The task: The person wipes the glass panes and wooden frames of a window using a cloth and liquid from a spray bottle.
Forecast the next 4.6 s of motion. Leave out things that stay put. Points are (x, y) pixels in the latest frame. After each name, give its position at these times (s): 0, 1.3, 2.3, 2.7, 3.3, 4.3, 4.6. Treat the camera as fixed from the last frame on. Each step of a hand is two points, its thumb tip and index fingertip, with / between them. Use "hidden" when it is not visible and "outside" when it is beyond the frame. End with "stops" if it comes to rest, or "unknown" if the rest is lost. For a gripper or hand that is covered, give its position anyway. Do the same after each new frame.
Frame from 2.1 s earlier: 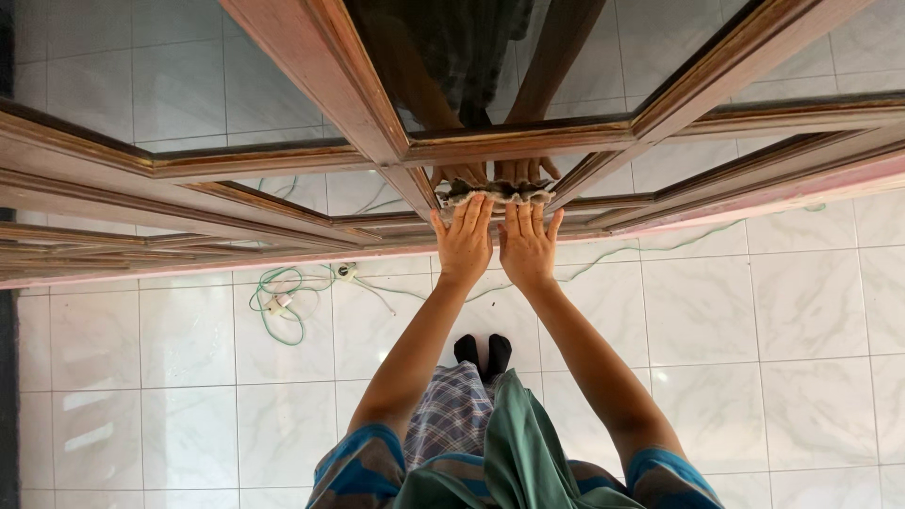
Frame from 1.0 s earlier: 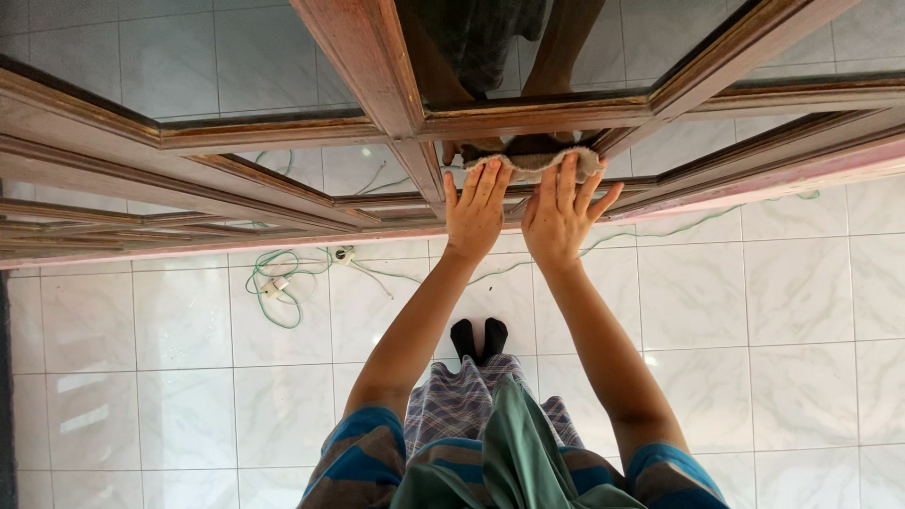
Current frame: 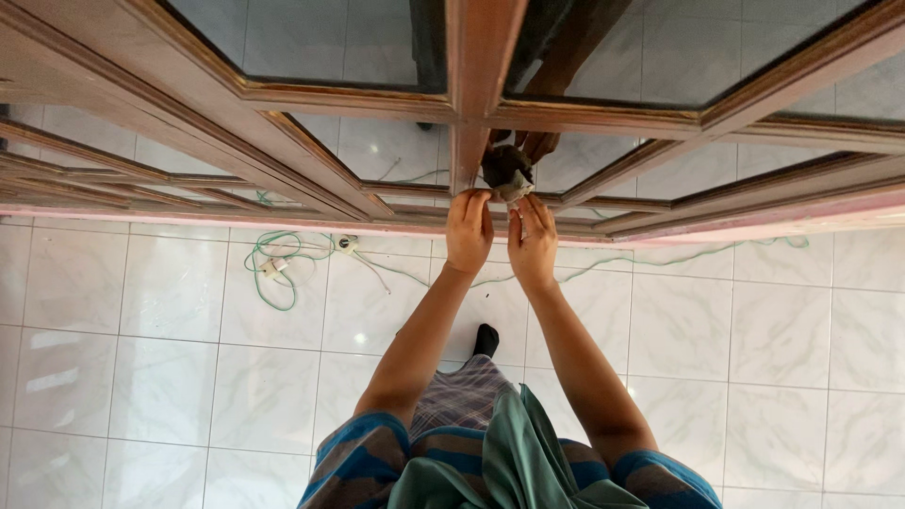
beige cleaning cloth: (512, 191) (420, 181) (395, 188) (378, 135) (302, 195) (243, 182) (224, 175)
left hand: (483, 203)/(487, 193) (406, 204)/(408, 176) (382, 213)/(381, 184) (358, 165)/(355, 138) (289, 209)/(287, 201) (241, 201)/(238, 183) (221, 193)/(216, 176)
right hand: (515, 210)/(520, 197) (433, 190)/(428, 178) (404, 199)/(397, 184) (396, 153)/(388, 138) (324, 200)/(316, 190) (256, 191)/(248, 179) (239, 189)/(230, 177)

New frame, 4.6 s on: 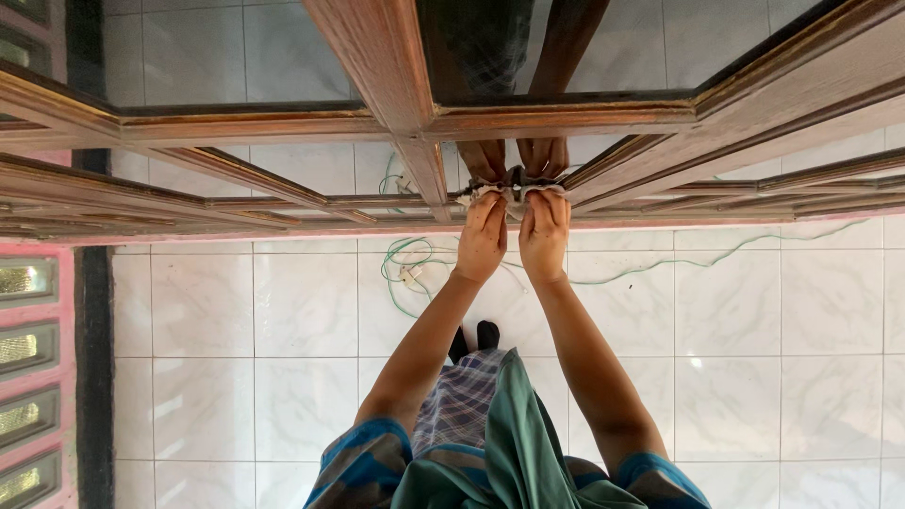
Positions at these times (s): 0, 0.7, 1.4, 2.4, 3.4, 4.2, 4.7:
beige cleaning cloth: (513, 195) (476, 188) (476, 201) (403, 178) (360, 182) (372, 205) (283, 192)
left hand: (503, 215)/(505, 197) (476, 213)/(467, 189) (471, 222)/(469, 200) (411, 215)/(409, 186) (375, 215)/(358, 183) (372, 236)/(364, 209) (306, 232)/(279, 204)
right hand: (532, 209)/(528, 198) (487, 199)/(476, 183) (491, 213)/(482, 200) (409, 191)/(404, 174) (365, 202)/(350, 182) (373, 221)/(358, 203) (280, 219)/(260, 197)

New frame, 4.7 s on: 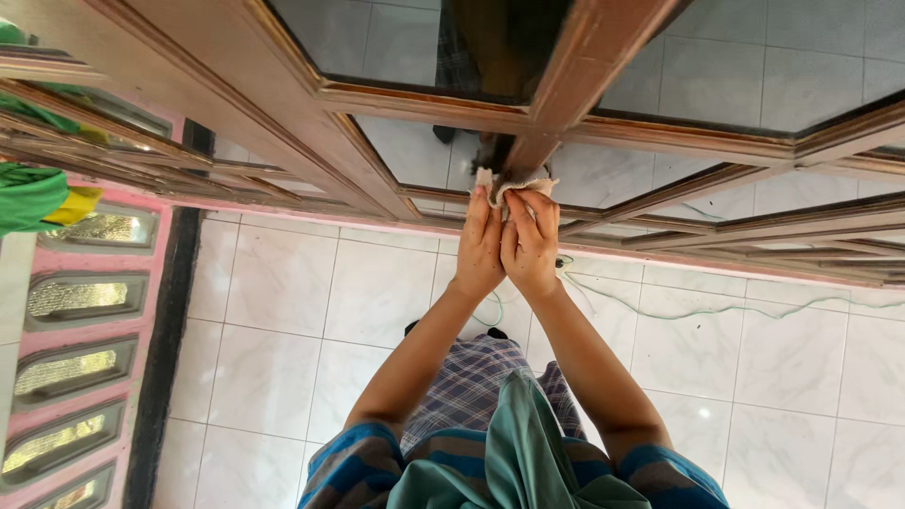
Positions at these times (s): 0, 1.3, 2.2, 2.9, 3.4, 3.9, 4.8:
beige cleaning cloth: (512, 188) (437, 147) (435, 199) (203, 128) (219, 115) (290, 180) (220, 142)
left hand: (509, 227)/(494, 197) (436, 185)/(426, 156) (437, 228)/(429, 202) (224, 167)/(185, 132) (231, 163)/(207, 120) (295, 210)/(290, 177) (233, 175)/(202, 143)
right hand: (513, 212)/(508, 190) (437, 174)/(430, 144) (436, 216)/(429, 200) (225, 155)/(190, 126) (234, 143)/(203, 109) (302, 199)/(294, 180) (220, 162)/(201, 141)

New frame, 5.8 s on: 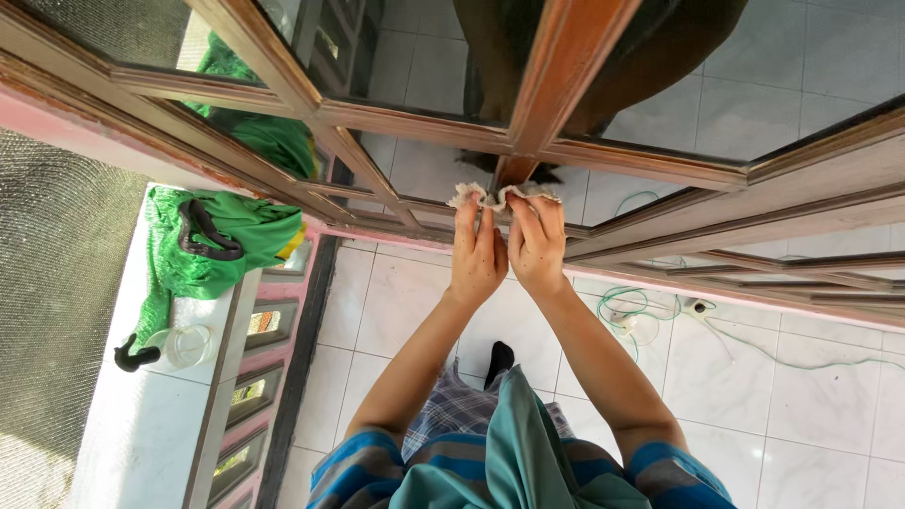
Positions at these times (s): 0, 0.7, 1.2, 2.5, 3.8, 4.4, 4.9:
beige cleaning cloth: (502, 198) (472, 185) (459, 202) (316, 137) (304, 127) (336, 194) (311, 137)
left hand: (494, 229)/(489, 202) (470, 221)/(472, 193) (455, 237)/(454, 207) (333, 181)/(311, 144) (303, 168)/(296, 130) (332, 231)/(329, 198) (311, 176)/(296, 140)
right hand: (515, 209)/(509, 195) (481, 205)/(484, 186) (462, 221)/(461, 203) (331, 174)/(316, 144) (311, 153)/(295, 127) (342, 215)/(336, 194) (321, 162)/(300, 138)

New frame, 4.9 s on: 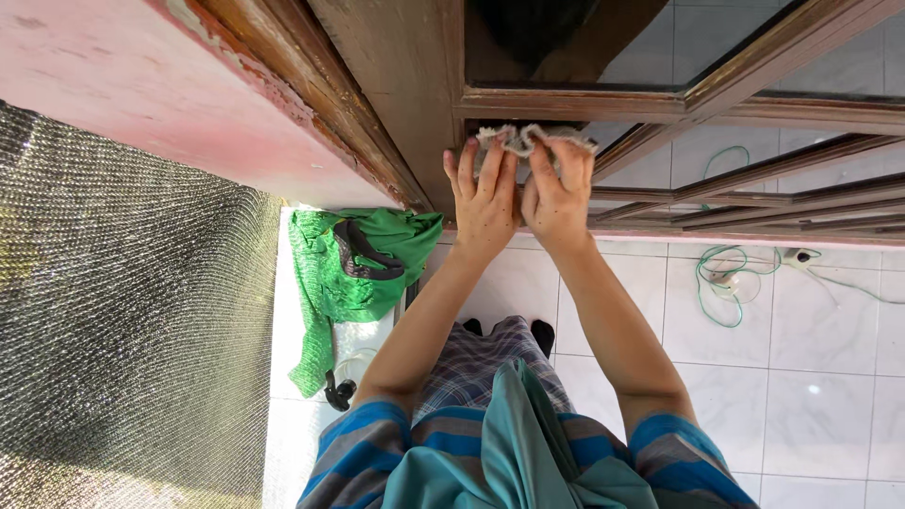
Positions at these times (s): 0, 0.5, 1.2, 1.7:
beige cleaning cloth: (530, 141) (523, 189) (541, 189) (481, 285)
left hand: (514, 184)/(510, 147) (513, 220)/(507, 189) (532, 220)/(524, 190) (499, 297)/(482, 289)
right hand: (544, 168)/(535, 144) (525, 212)/(518, 195) (543, 210)/(539, 187) (497, 277)/(486, 275)

